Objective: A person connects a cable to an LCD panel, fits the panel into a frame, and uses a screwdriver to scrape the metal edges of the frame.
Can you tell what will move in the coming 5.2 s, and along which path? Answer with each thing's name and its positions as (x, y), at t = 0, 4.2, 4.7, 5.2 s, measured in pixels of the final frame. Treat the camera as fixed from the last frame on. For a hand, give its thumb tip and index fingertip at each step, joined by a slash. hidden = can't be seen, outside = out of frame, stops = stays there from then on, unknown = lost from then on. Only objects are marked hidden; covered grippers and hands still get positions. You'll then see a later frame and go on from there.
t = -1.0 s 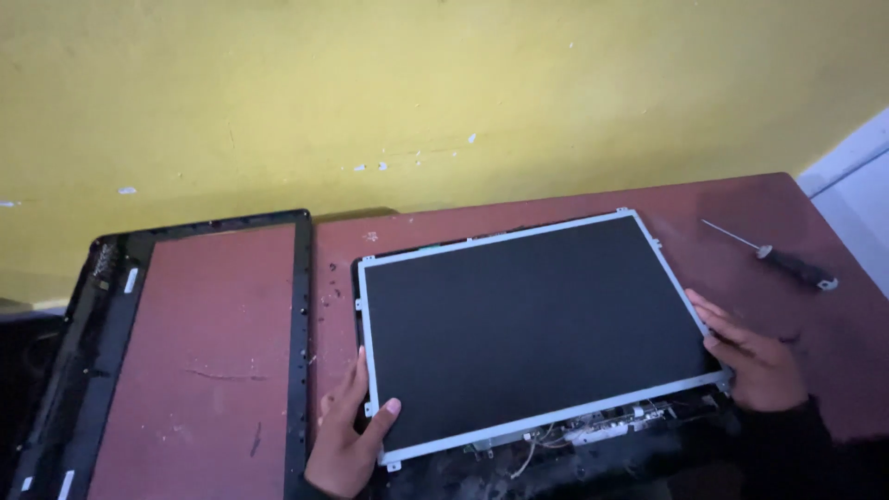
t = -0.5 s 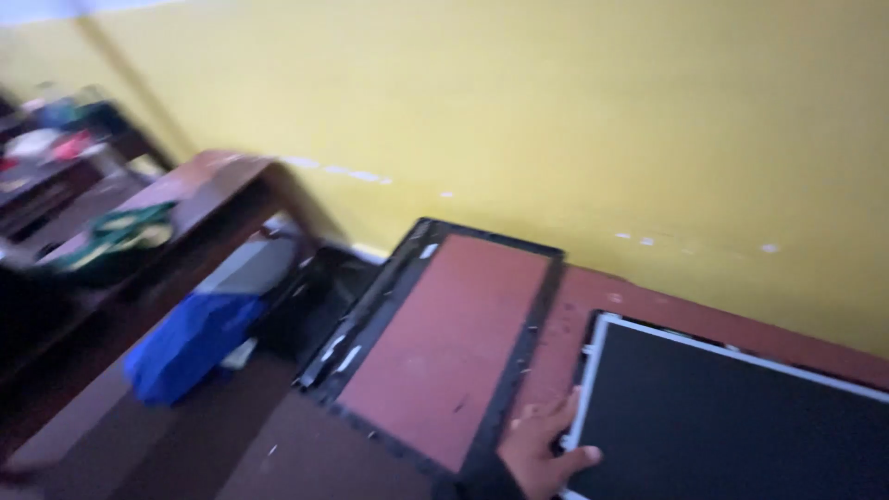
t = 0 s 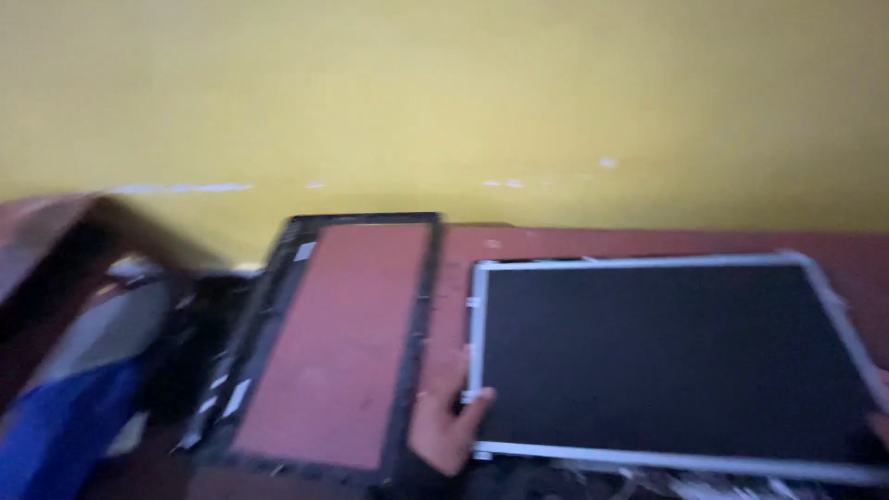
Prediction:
silver-edged LCD panel: (667, 358) (655, 337) stops
left hand: (487, 395)/(470, 353) (433, 316)/(427, 301) (441, 296)/(428, 289) (477, 368)/(484, 366)

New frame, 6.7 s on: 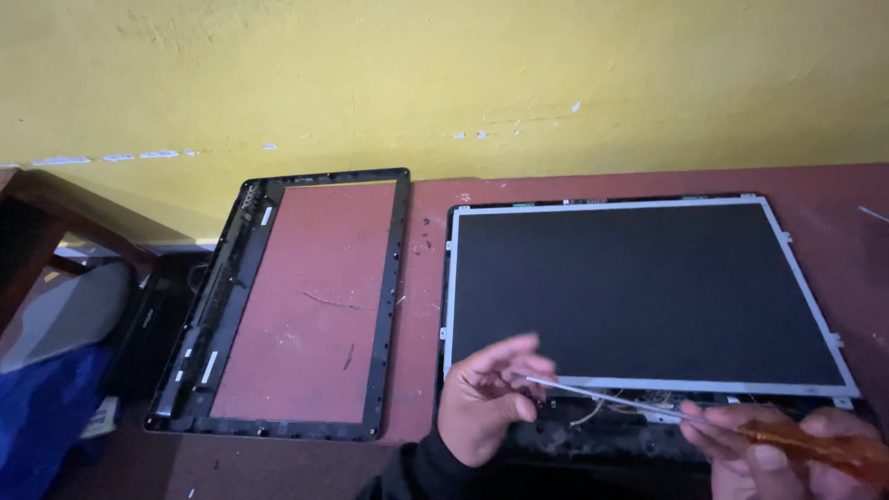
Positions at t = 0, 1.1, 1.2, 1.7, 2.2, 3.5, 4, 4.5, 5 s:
orange-handled screwdriver: (736, 431) (487, 119) (484, 120) (480, 126) (480, 127) (469, 135) (461, 143) (449, 131) (535, 141)
small dark screw: (526, 378) (446, 192) hidden hidden hidden hidden hidden hidden hidden
left hand: (538, 413)/(532, 340) (467, 171)/(463, 158) (485, 185)/(474, 164) (483, 190)/(476, 177) (482, 190)/(476, 179) (478, 189)/(476, 188) (472, 188)/(475, 185) (466, 188)/(477, 186) (424, 262)/(424, 248)
right hand: (771, 451)/(805, 417) (479, 115)/(501, 90) (475, 116)/(497, 91) (474, 127)/(491, 99) (468, 128)/(482, 107) (443, 169)/(444, 158) (443, 166)/(451, 154) (439, 114)/(439, 97) (539, 120)/(554, 87)

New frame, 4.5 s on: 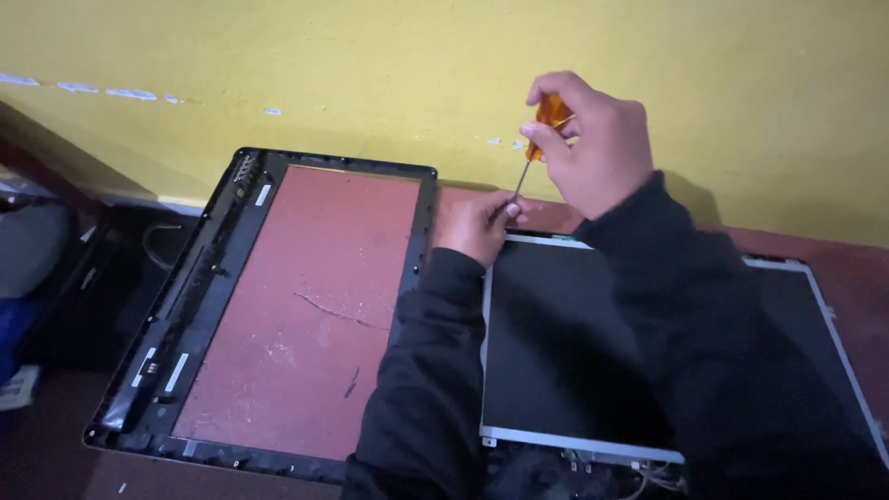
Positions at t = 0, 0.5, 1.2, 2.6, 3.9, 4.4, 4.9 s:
orange-handled screwdriver: (535, 150) (666, 194) (869, 471) (838, 389) outside outside outside
small dark screw: hidden hidden hidden (602, 283) (737, 259) (842, 244) (820, 238)
left hand: (515, 209)/(527, 208) (450, 283)/(449, 265) (442, 257)/(416, 256) (595, 292)/(588, 263) (616, 317)/(622, 273) (592, 358)/(616, 312) (589, 355)/(615, 305)
right hand: (525, 126)/(534, 108) (677, 168)/(717, 135) outside outside outside outside outside

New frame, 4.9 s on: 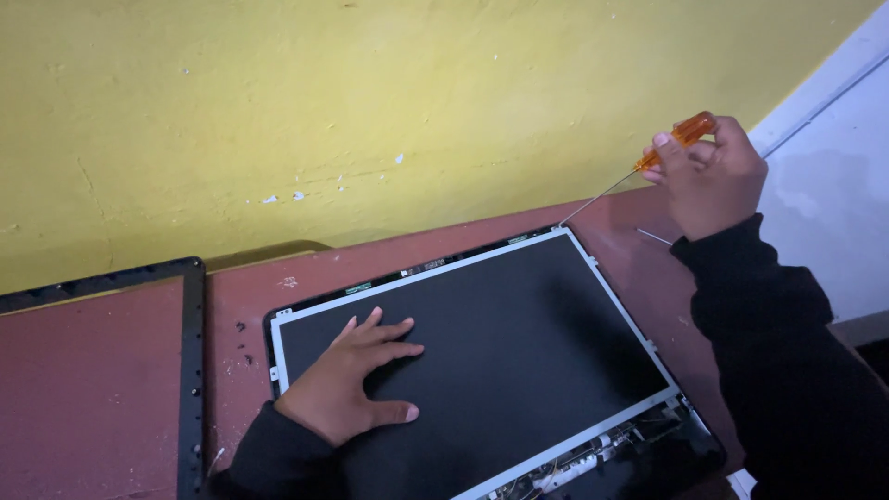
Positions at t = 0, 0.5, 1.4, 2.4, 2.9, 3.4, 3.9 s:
orange-handled screwdriver: (642, 164) (624, 158) (603, 151) (593, 152) (599, 146) (602, 159) (592, 154)
right hand: (664, 136)/(676, 141) (632, 133)/(646, 122) (574, 173)/(580, 177) (557, 186)/(562, 170) (577, 184)/(568, 168) (569, 190)/(568, 170) (571, 185)/(562, 175)

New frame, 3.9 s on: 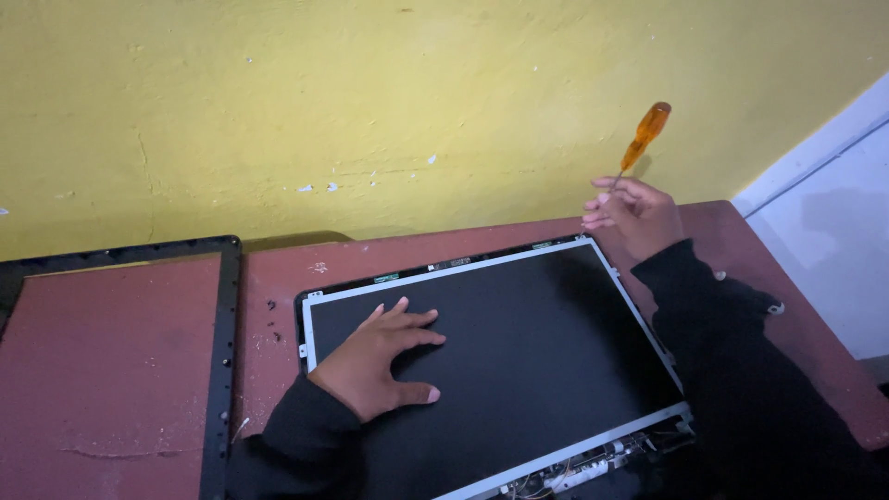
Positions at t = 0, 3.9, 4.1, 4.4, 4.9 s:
orange-handled screwdriver: (624, 167) hidden (691, 415) outside outside
small dark screw: hidden hidden (323, 451) outside outside
left hand: (436, 399)/(447, 340) (217, 373)/(216, 372) (307, 453)/(280, 442) outside outside

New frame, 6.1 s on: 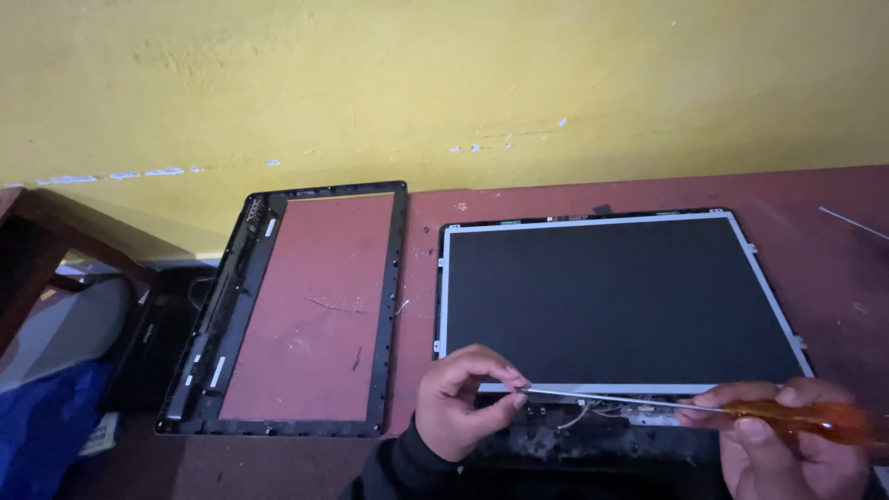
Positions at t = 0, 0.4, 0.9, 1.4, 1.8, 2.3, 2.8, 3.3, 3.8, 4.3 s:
orange-handled screwdriver: (722, 410) (674, 345) (470, 181) (465, 191) (461, 194) (454, 192) (435, 187) (436, 194) (437, 195) (403, 205)
small dark screw: (522, 390) (516, 355) (438, 239) (418, 260) (416, 259) (416, 259) hidden hidden hidden hidden
left hand: (525, 391)/(515, 375) (447, 314)/(430, 268) (430, 248)/(428, 240) (425, 251)/(423, 249) (423, 250)/(426, 248) (426, 249)/(426, 243) (448, 248)/(446, 234) (444, 251)/(444, 239) stops
right hand: (743, 417)/(775, 395) (715, 355)/(737, 313) (464, 173)/(482, 155) (458, 179)/(472, 161) (454, 182)/(467, 165) (447, 184)/(460, 164) (421, 214)/(423, 204) (416, 224)/(414, 216) (414, 221)/(414, 212) (415, 185)/(390, 156)

